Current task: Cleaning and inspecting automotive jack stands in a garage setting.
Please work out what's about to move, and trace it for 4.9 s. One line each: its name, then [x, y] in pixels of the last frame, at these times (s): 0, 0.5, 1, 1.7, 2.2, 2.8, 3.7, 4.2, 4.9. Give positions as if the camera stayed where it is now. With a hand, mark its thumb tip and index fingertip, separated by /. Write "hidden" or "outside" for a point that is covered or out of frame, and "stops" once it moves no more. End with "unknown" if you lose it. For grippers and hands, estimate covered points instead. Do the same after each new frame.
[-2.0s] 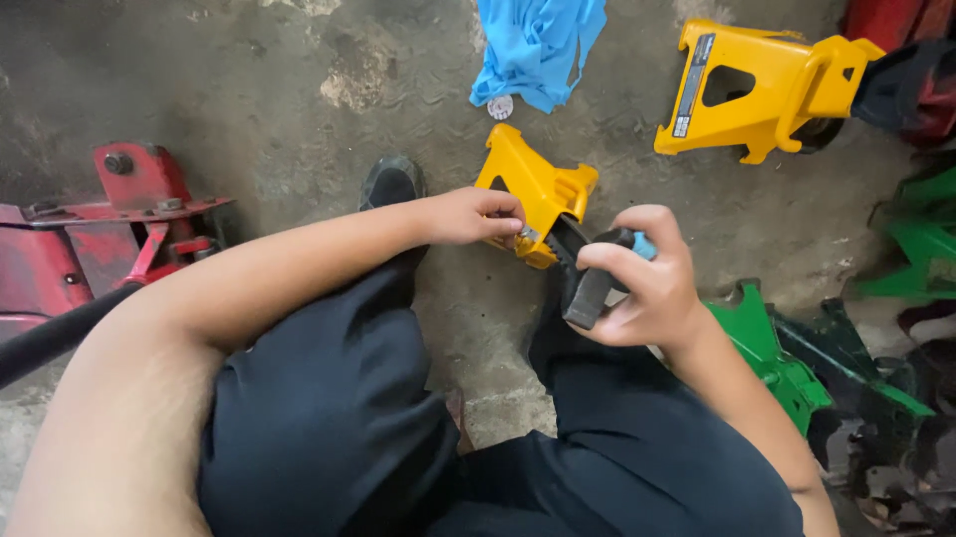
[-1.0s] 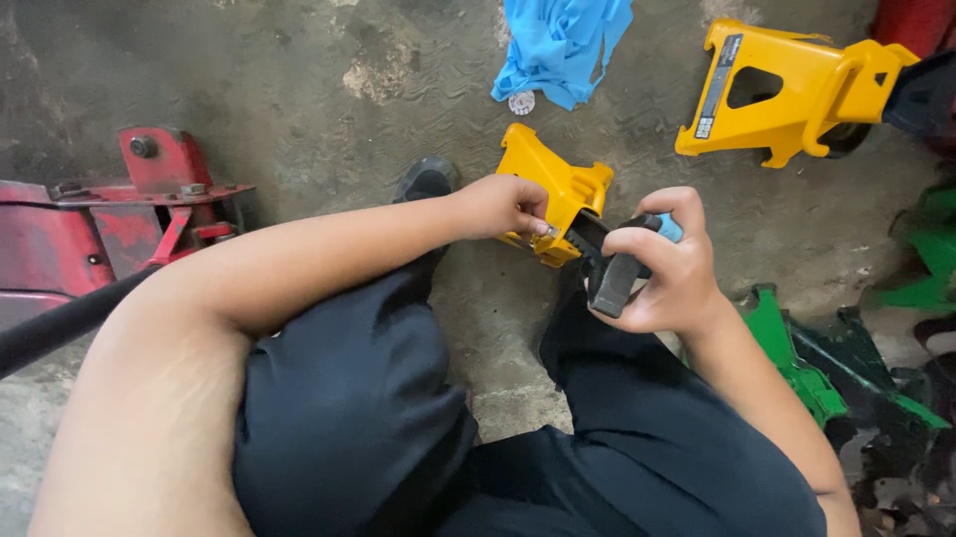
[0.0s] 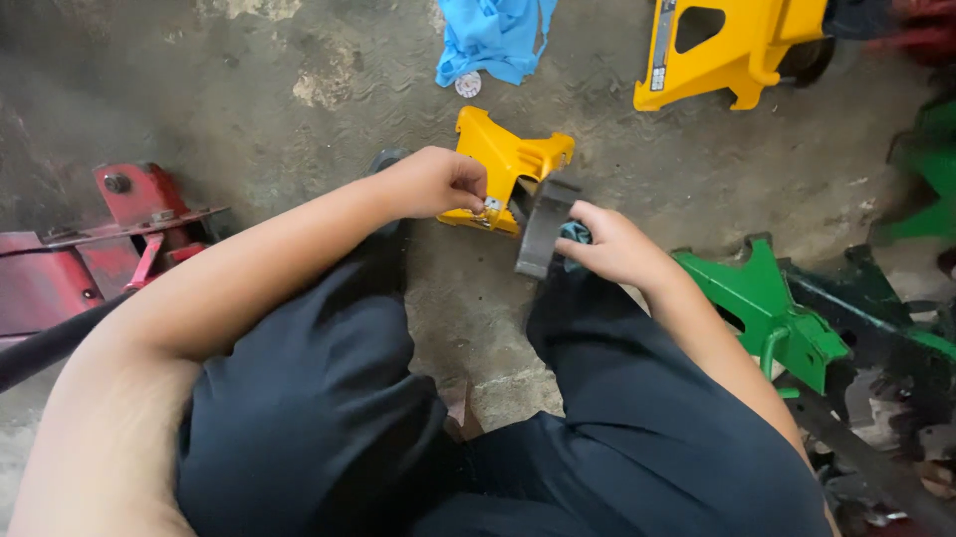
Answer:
yellow jack stand with black post: [511, 176] [516, 177] [517, 176] [519, 182] [522, 178] [522, 180] [532, 176] [537, 180] [522, 184]
small blue rag: [574, 234] [559, 236] [555, 246] [566, 253] [570, 257] [573, 250] [584, 273] [589, 240] [599, 256]
metal locking pin on chain: [491, 204] [482, 196] [476, 196] [482, 200] [488, 199] [487, 203] [511, 205] [501, 198] [459, 170]
left hand: [478, 211]/[476, 199] [474, 193]/[471, 195] [467, 189]/[465, 192] [476, 199]/[476, 197] [480, 201]/[479, 197] [480, 203]/[479, 202] [507, 207]/[501, 205] [491, 196]/[490, 193] [450, 178]/[445, 162]
right hand: [558, 247]/[558, 223] [539, 246]/[537, 211] [538, 256]/[525, 209] [547, 244]/[527, 217] [550, 240]/[526, 219] [551, 233]/[537, 221] [547, 249]/[544, 244] [563, 231]/[550, 218] [578, 207]/[571, 198]

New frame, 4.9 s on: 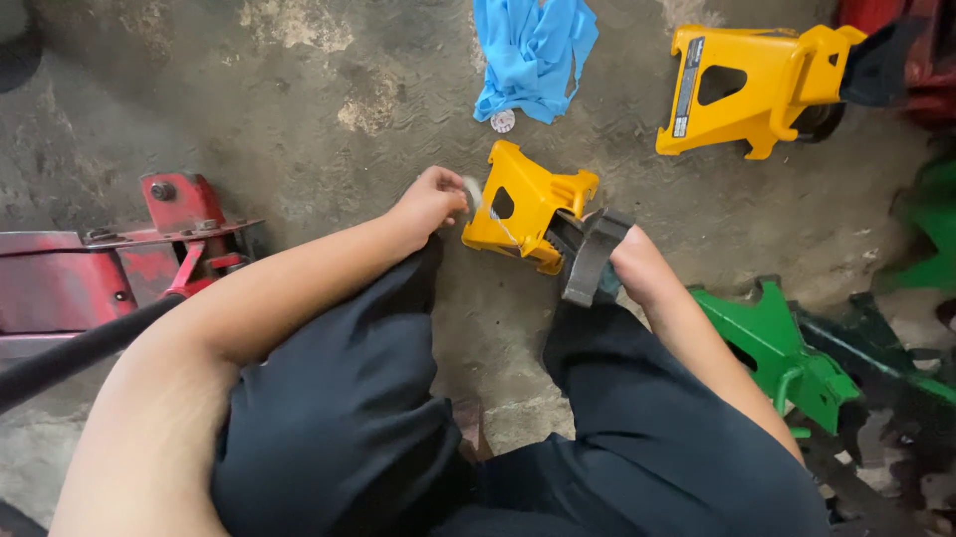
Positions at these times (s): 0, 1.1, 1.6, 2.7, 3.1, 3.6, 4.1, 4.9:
yellow jack stand with black post: [535, 210] [532, 192] [558, 198] [594, 382] [572, 280] [563, 250] [550, 230] [536, 241]
small blue rag: [606, 283] [621, 222] [634, 222] [760, 426] [691, 319] [670, 265] [644, 253] [618, 257]
left hand: [464, 201]/[459, 185] [577, 359]/[640, 242] [561, 270]/[617, 257] [488, 268]/[481, 229] [499, 287]/[500, 260] [482, 91]/[486, 64] [520, 146]/[531, 131] [543, 167]/[571, 138]
right hand: [588, 235]/[580, 226] [604, 254]/[606, 204] [629, 235]/[632, 193] [709, 451]/[754, 415] [632, 248]/[711, 185] [596, 231]/[662, 192] [610, 208]/[638, 204] [578, 217]/[611, 201]

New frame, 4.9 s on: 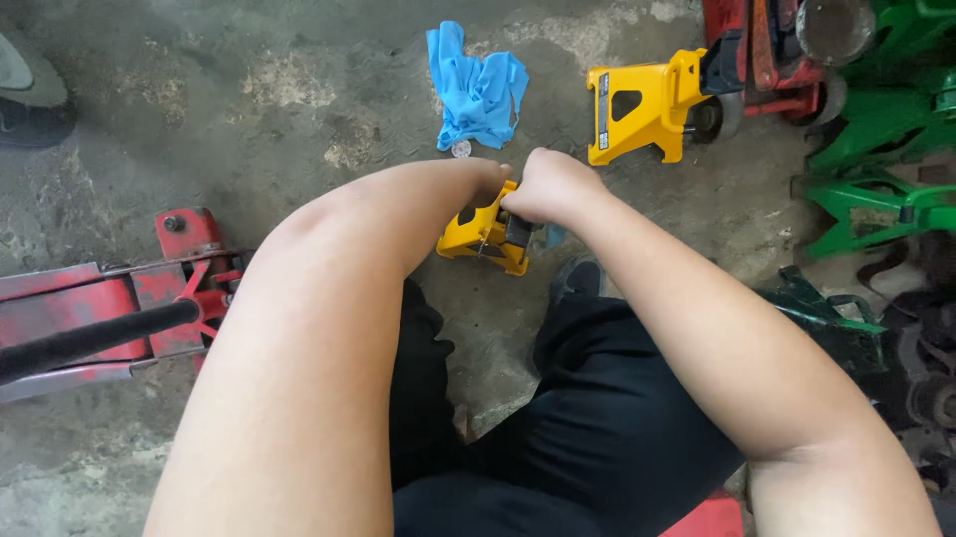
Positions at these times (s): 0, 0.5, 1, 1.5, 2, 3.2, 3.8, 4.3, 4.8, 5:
small blue rag: [551, 236] [552, 237] [548, 245] [540, 245] [545, 243] [540, 252] [539, 247] [538, 248] stops
left hand: [488, 199]/[506, 177] [489, 195]/[505, 175] [508, 189]/[524, 179] [514, 198]/[531, 186] [521, 197]/[528, 192] [461, 217]/[473, 216] [469, 240]/[476, 230] [482, 248]/[480, 248] [490, 277]/[488, 267] [476, 289]/[488, 263]
right hand: [515, 206]/[538, 197] [514, 201]/[539, 198] [507, 210]/[524, 194] [504, 215]/[542, 180] [509, 216]/[548, 178] [495, 220]/[529, 222] [513, 216]/[544, 199] [515, 214]/[543, 197] [510, 223]/[543, 191] [512, 227]/[544, 192]

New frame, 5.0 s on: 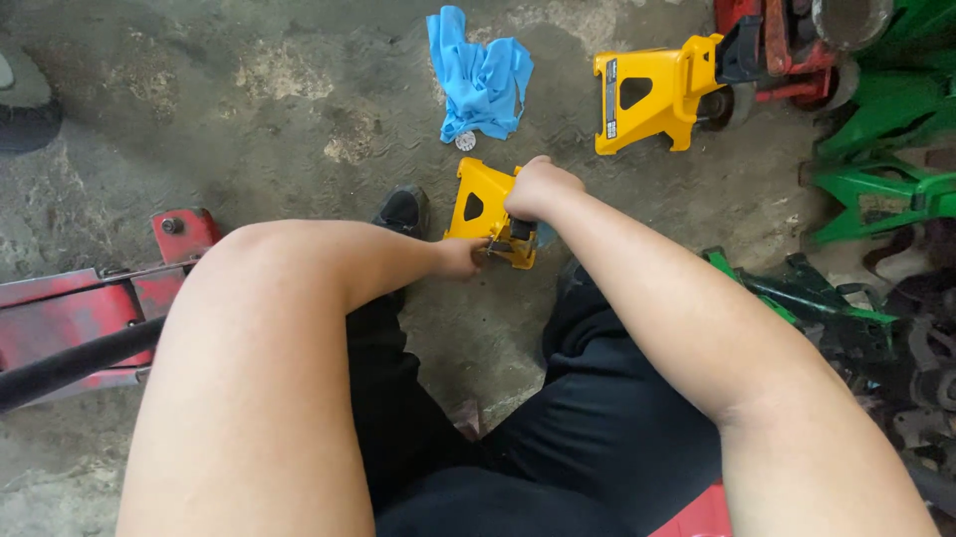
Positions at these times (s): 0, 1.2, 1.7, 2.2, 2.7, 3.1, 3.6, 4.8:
small blue rag: [544, 234] [538, 233] [541, 230] [543, 226] [546, 223] [550, 220] [547, 225] [583, 220]
left hand: [480, 270]/[492, 244] [501, 274]/[516, 272] [473, 266]/[479, 240] [472, 254]/[473, 220] [466, 237]/[463, 219] [482, 227]/[479, 212] [478, 232]/[476, 225] [445, 264]/[461, 266]
right hand: [521, 205]/[554, 169] [511, 199]/[526, 179] [510, 199]/[530, 172] [513, 195]/[533, 174] [520, 194]/[536, 196] [515, 191]/[534, 175] [507, 194]/[529, 167] [534, 200]/[557, 192]

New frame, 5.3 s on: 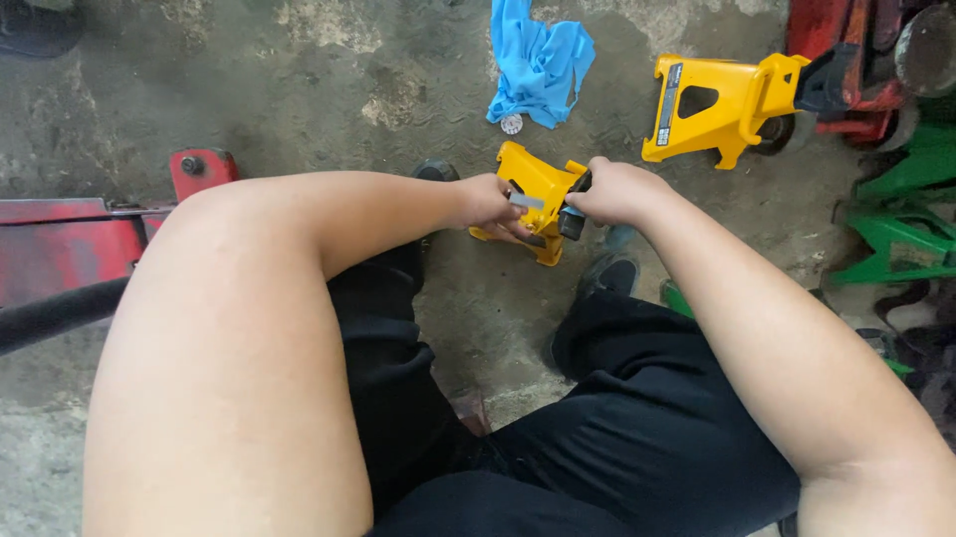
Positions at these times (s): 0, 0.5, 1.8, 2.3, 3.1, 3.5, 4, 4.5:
yellow jack stand with black post: [535, 197] [528, 197] [532, 195] [533, 195] [533, 196] [530, 196] [545, 198] [557, 194]
metal locking pin on chain: [524, 200] hidden [533, 208] [535, 209] [533, 212] [532, 212] [546, 217] [569, 219]
left hand: [517, 214]/[524, 213] [511, 199]/[500, 217] [527, 197]/[529, 203] [532, 197]/[533, 206] [529, 200]/[528, 203] [525, 205]/[521, 206] [543, 215]/[538, 212] [565, 220]/[559, 216]
right hand: [572, 201]/[597, 185] [562, 199]/[587, 179] [558, 203]/[588, 176] [559, 203]/[587, 173] [556, 205]/[585, 177] [555, 207]/[584, 183] [570, 208]/[598, 199] [594, 210]/[640, 208]

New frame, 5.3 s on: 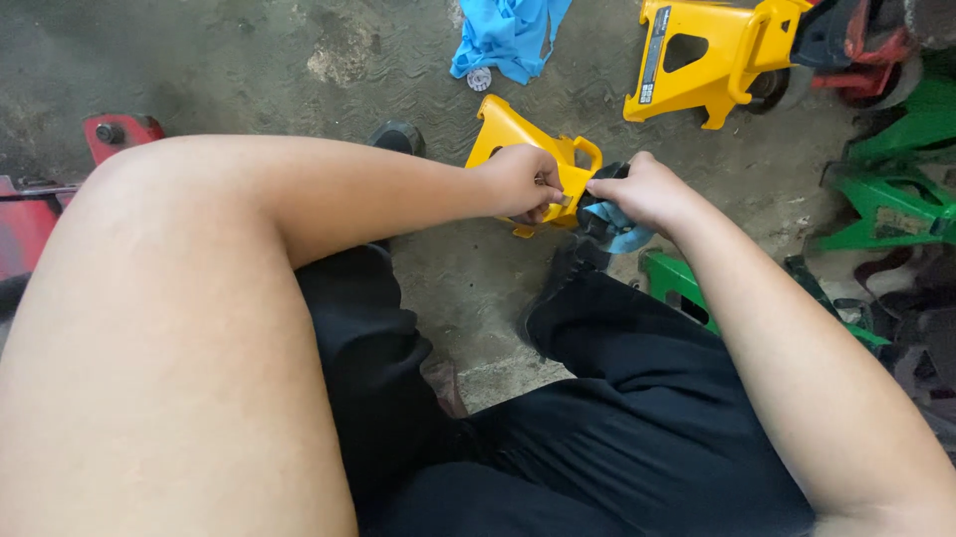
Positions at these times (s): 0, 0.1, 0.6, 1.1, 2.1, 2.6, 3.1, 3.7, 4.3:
yellow jack stand with black post: [547, 164] [547, 165] [550, 168] [553, 169] [543, 170] [524, 170] [519, 167] stops
small blue rag: [621, 230] [624, 233] [634, 240] [639, 243] [614, 236] [585, 220] [575, 219] [571, 220] [566, 220]
metal locking pin on chain: [562, 200] [564, 200] [576, 207] [572, 206] [551, 202] [533, 173] [524, 182] stops
left hand: [561, 200]/[554, 198] [562, 196]/[557, 200] [570, 213]/[567, 205] [556, 217]/[564, 198] [545, 213]/[550, 198] [528, 188]/[531, 172] [521, 184]/[522, 170] stops
right hand: [592, 189]/[633, 177] [595, 190]/[635, 177] [606, 198]/[643, 182] [610, 203]/[650, 181] [584, 192]/[623, 175] [554, 176]/[596, 163] [555, 169]/[599, 154] [551, 169]/[601, 152] [541, 169]/[598, 150]

